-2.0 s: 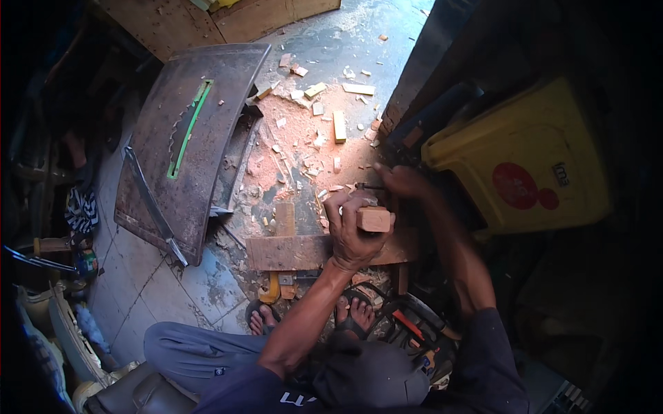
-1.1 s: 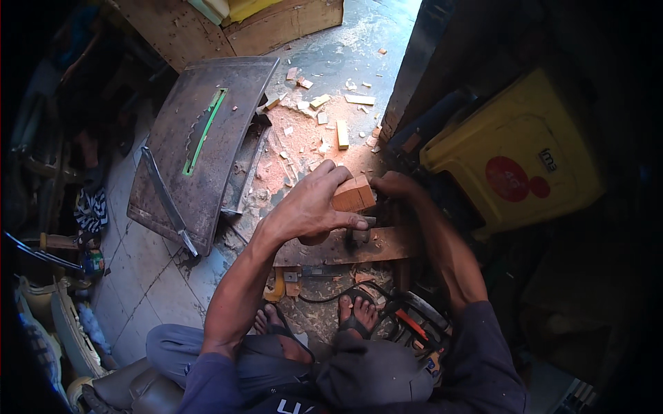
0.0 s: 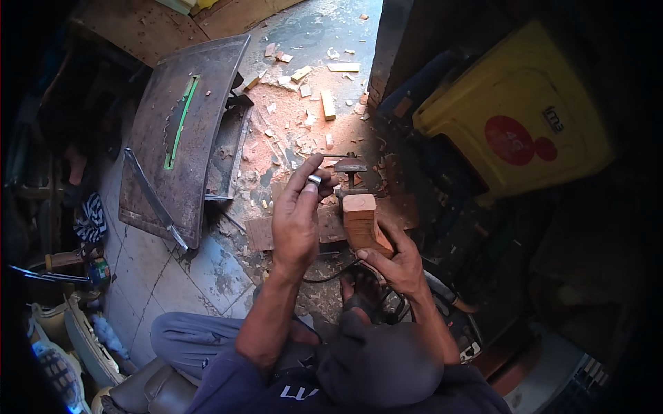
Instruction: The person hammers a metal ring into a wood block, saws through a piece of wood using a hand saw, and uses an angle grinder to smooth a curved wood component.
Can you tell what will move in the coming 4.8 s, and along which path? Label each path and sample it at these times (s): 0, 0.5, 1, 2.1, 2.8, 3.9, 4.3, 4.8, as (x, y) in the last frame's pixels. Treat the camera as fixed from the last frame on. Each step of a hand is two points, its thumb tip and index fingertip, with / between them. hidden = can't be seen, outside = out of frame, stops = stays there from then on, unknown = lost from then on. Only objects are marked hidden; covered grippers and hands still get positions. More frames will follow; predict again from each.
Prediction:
curved wooden handle block: (363, 226) (355, 236) (350, 240) (351, 242) (356, 235) (342, 237) stops
small metal ring: (315, 180) (343, 199) (341, 212) (340, 216) (352, 203) (373, 209) stops
left hand: (314, 184)/(317, 160) (339, 202)/(346, 184) (339, 212)/(345, 201) (334, 217)/(338, 204) (320, 192)/(328, 181) (339, 182)/(358, 199) stops
right hand: (360, 254)/(370, 215) (356, 265)/(360, 226) (351, 266)/(354, 230) (354, 266)/(357, 229) (357, 256)/(362, 224) (340, 267)/(356, 222) (338, 269)/(353, 223) (336, 270)/(352, 223)

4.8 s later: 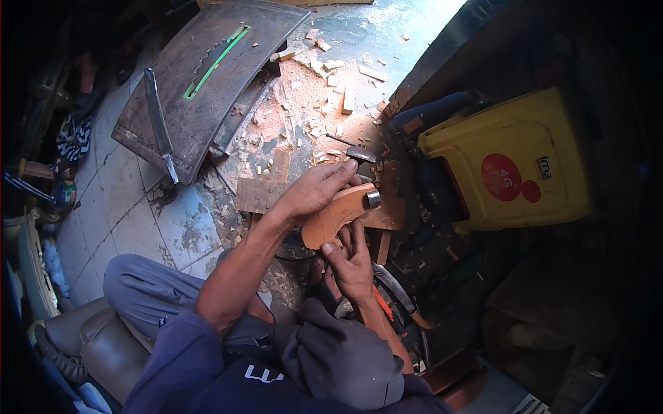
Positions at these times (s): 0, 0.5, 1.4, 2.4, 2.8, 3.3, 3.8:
curved wooden handle block: (335, 216) (335, 216) (327, 220) (307, 229) (309, 227) (310, 217) (230, 100)
small metal ring: (371, 200) (370, 199) (365, 202) (351, 221) (348, 220) (399, 225) hidden
left hand: (352, 161)/(358, 189) (351, 162)/(358, 190) (353, 205)/(355, 188) (338, 224)/(345, 204) (333, 224)/(339, 202) (327, 209)/(331, 189) (227, 100)/(236, 88)
right hand: (324, 244)/(347, 207) (324, 244)/(346, 207) (321, 247)/(338, 210) (354, 232)/(358, 208) (350, 232)/(359, 204) (397, 232)/(405, 221) (410, 265)/(420, 258)

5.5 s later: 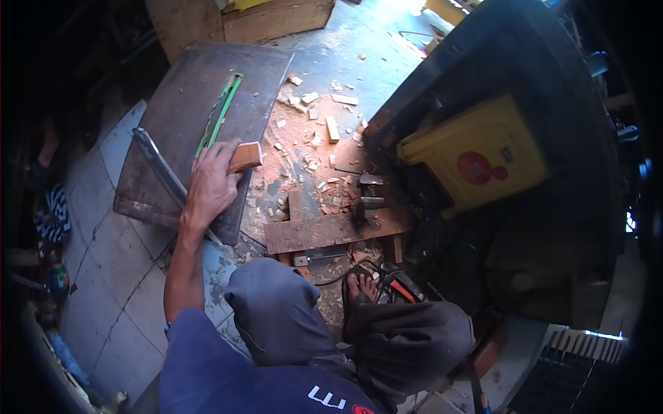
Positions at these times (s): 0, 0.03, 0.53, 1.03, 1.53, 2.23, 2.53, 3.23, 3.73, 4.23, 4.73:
curved wooden handle block: (243, 158) (249, 156) (254, 150) (249, 142) (243, 138) (253, 138) (260, 137) stops
hand saw with blue handle: (478, 391) (484, 398) (521, 258) (323, 250) (298, 247) (298, 240) (299, 238) (298, 244) (300, 249) (300, 229) (303, 239)
left hand: (235, 174)/(237, 141) (239, 173)/(241, 139) (248, 169)/(251, 132) (245, 155)/(239, 124) (239, 134)/(228, 126) (251, 134)/(240, 128) (253, 134)/(246, 128) (256, 132)/(245, 125) stops
right hand: outside outside (502, 359)/(509, 330) (341, 333)/(356, 296) (325, 337)/(333, 303) (328, 332)/(339, 290) (326, 326)/(339, 283) (322, 329)/(335, 287) (331, 334)/(343, 292) (329, 327)/(342, 282) (333, 328)/(346, 286)

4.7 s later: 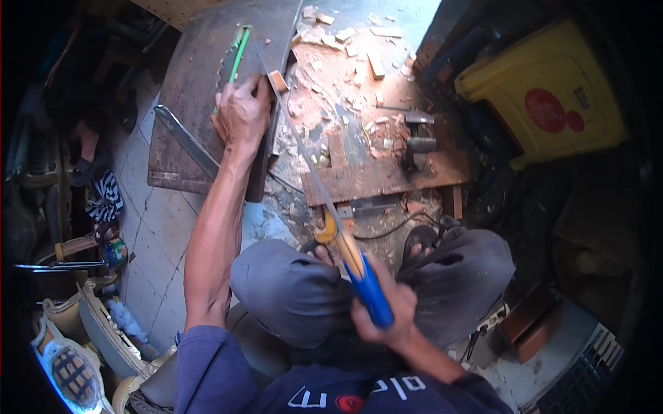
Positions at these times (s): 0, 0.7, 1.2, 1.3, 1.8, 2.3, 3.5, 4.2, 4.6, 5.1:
hand saw with blue handle: (323, 193) (321, 165) (335, 205) (325, 168) (342, 212) (322, 160) (334, 181) (325, 157) (316, 144) (347, 201)
left hand: (266, 78)/(254, 74) (266, 85)/(261, 78) (263, 80)/(258, 79) (267, 82)/(260, 81) (268, 76)/(259, 76) (272, 78)/(262, 79) (271, 74)/(263, 75) (267, 76)/(260, 85) (272, 76)/(266, 82) (270, 75)/(265, 82)
right hand: (357, 297)/(371, 250) (362, 279)/(370, 230) (373, 304)/(382, 256) (365, 284)/(373, 233) (380, 317)/(390, 270) (367, 277)/(373, 225) (373, 285)/(383, 239) (369, 284)/(379, 238) (360, 262)/(369, 212) (371, 289)/(379, 244)

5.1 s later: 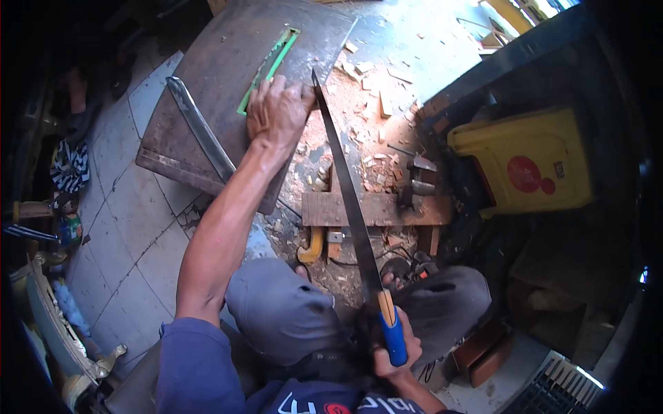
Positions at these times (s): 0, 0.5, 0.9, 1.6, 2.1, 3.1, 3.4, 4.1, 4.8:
curved wooden handle block: (311, 96) (304, 90) (303, 92) (311, 92) (304, 92) (302, 91) (298, 93) (281, 128) (254, 81)
hand saw with blue handle: (357, 223) (336, 165) (344, 200) (352, 219) (330, 151) (332, 146) (464, 178) (432, 189) (400, 179)
left hand: (303, 84)/(291, 89) (304, 86)/(290, 86) (303, 82)/(291, 84) (306, 88)/(290, 94) (302, 81)/(289, 90) (299, 85)/(289, 86) (308, 94)/(286, 83) (292, 149)/(283, 106) (263, 97)/(247, 65)
right hand: (370, 306)/(387, 265) (361, 284)/(376, 240) (367, 301)/(382, 260) (366, 308)/(383, 272) (348, 262)/(367, 220) (347, 243)/(369, 189) (447, 293)/(485, 246) (436, 299)/(462, 252) (408, 291)/(429, 248)

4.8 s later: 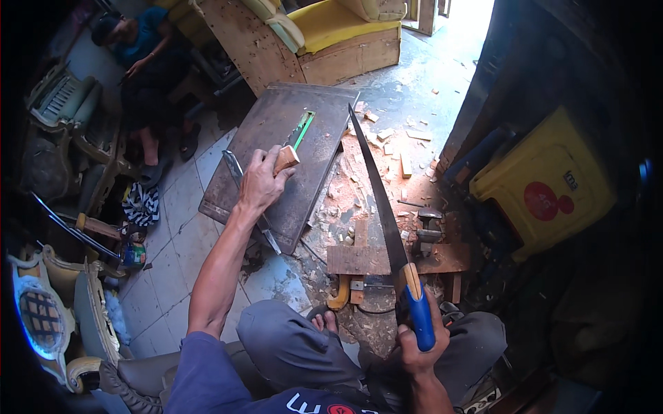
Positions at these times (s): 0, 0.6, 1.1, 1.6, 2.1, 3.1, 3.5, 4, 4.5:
curved wooden handle block: (284, 159) (264, 179) (267, 194) (245, 235) (256, 234) (432, 220) stops
hand saw with blue handle: (392, 230) (391, 239) (387, 236) (400, 238) (437, 231) (477, 277) (467, 274) (453, 281) (449, 275)
left hand: (291, 171)/(278, 147) (275, 189)/(259, 166) (273, 205)/(258, 185) (227, 213)/(239, 211) (245, 212)/(257, 210) (433, 233)/(432, 207) (435, 230)/(422, 208) (436, 222)/(423, 212) (435, 224)/(423, 212)
right hand: (401, 331)/(423, 291) (396, 310)/(415, 275) (395, 310)/(413, 275) (406, 315)/(426, 281) (444, 332)/(474, 288) (470, 357)/(493, 328) (454, 351)/(479, 323) (441, 364)/(468, 338) (440, 359)/(464, 327)

